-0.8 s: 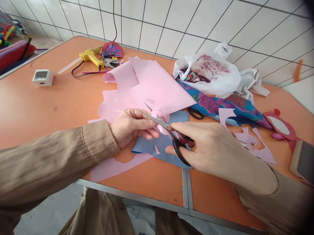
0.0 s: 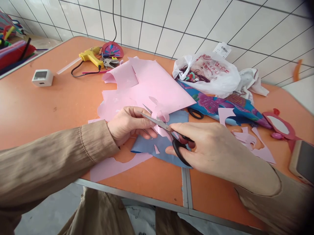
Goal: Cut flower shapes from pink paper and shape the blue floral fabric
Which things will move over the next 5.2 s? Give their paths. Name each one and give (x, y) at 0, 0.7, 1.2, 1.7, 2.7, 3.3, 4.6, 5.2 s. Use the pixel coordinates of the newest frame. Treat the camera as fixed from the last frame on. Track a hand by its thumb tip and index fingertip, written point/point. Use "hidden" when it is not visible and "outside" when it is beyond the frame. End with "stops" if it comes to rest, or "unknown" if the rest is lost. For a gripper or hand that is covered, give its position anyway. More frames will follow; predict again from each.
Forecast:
black-handled scissors: (171, 130) (171, 131) (171, 130) (172, 131) (218, 124) (185, 106) hidden hidden
pink paper flower outline: (159, 118) (158, 117) (158, 117) (159, 117) (163, 123) (161, 115) (166, 109) (165, 109)
left hand: (165, 126)/(158, 125) (166, 130)/(161, 128) (164, 129)/(160, 128) (162, 129)/(159, 127) (160, 122)/(153, 122) (164, 115)/(151, 114) (164, 92)/(179, 91) (169, 90)/(164, 99)
right hand: (171, 140)/(176, 143) (170, 141)/(179, 144) (171, 140)/(178, 143) (171, 140)/(175, 141) (199, 130)/(201, 118) (188, 113)/(190, 103) (176, 83)/(172, 98) (167, 98)/(175, 108)

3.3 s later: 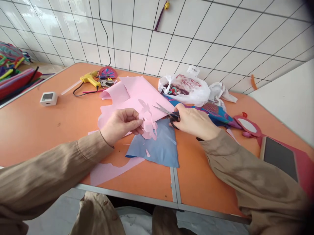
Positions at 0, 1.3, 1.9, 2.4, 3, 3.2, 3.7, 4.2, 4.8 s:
black-handled scissors: (171, 116) hidden hidden hidden hidden hidden hidden (158, 111) (158, 111)
pink paper flower outline: (148, 124) (152, 119) (152, 119) (153, 119) (151, 119) (151, 119) (150, 120) (156, 118) (152, 116)
left hand: (150, 124)/(141, 124) (149, 107)/(159, 106) (152, 105)/(150, 112) (154, 105)/(152, 110) (154, 107)/(150, 112) (153, 106)/(151, 111) (148, 108)/(144, 110) (155, 92)/(145, 105) (156, 103)/(150, 104)
right hand: (174, 121)/(175, 112) (153, 102)/(155, 111) (151, 111)/(158, 118) (153, 109)/(158, 118) (154, 112)/(156, 115) (153, 112)/(156, 117) (153, 116)/(158, 120) (162, 105)/(165, 112) (159, 107)/(162, 111)

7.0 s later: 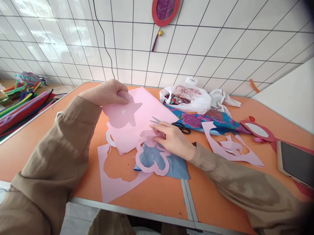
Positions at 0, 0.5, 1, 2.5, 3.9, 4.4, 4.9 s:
pink paper flower outline: (153, 158) (153, 158) (153, 158) (156, 123) (146, 111) (135, 128) (131, 133)
solid pink paper flower: (122, 111) (121, 114) (120, 116) (123, 125) (131, 134) hidden hidden
small pink paper cutout: (149, 136) (161, 116) (174, 114) hidden (171, 117) stops
blue floral fabric piece: (168, 162) (168, 162) (168, 162) (168, 162) (157, 153) (178, 130) (183, 132)
right hand: (156, 136)/(149, 127) (159, 124)/(165, 123) (176, 118)/(175, 108) (165, 122)/(166, 123) (167, 160)/(170, 159) (176, 113)/(178, 116) (176, 108)/(182, 114)

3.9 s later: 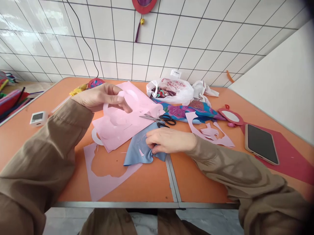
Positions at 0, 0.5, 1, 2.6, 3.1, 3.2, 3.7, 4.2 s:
pink paper flower outline: (119, 108) (120, 125) (101, 131) stops
blue floral fabric piece: (145, 147) (162, 123) (167, 125) (138, 148) (157, 158) (161, 159) (157, 166) (153, 168)
left hand: (126, 99)/(121, 106) (126, 118)/(118, 118) (131, 109)/(123, 115) (152, 126)/(145, 125) unknown
right hand: (155, 152)/(157, 151) (160, 107)/(163, 110) (160, 101)/(166, 108) (155, 126)/(146, 114) unknown

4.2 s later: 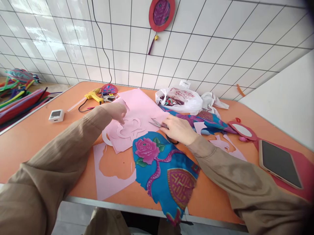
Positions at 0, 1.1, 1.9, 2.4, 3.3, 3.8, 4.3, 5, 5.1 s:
solid pink paper flower: hidden hidden (118, 110) (123, 112) (133, 116) (145, 109) (147, 103) stops
left hand: (124, 124)/(122, 120) (121, 121)/(122, 117) (109, 115)/(109, 112) unknown
right hand: (160, 127)/(164, 127) (138, 173)/(131, 168) (140, 175)/(131, 169) (144, 132)/(134, 126) (138, 116)/(140, 115) (149, 108)/(150, 109) (153, 103)/(157, 106) (153, 103)/(160, 108) (154, 103)/(159, 108)

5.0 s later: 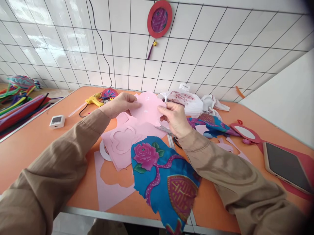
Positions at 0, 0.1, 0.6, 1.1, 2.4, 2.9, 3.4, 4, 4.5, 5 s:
solid pink paper flower: (148, 108) (148, 108) (147, 112) (146, 110) (132, 98) (136, 106) (141, 114) (140, 113) (140, 114) (142, 114)
right hand: (155, 107)/(161, 112) (156, 107)/(161, 111) (152, 110)/(162, 114) (154, 103)/(158, 113) (168, 112)/(164, 109) (168, 110)/(166, 108) (178, 99)/(176, 96) unknown

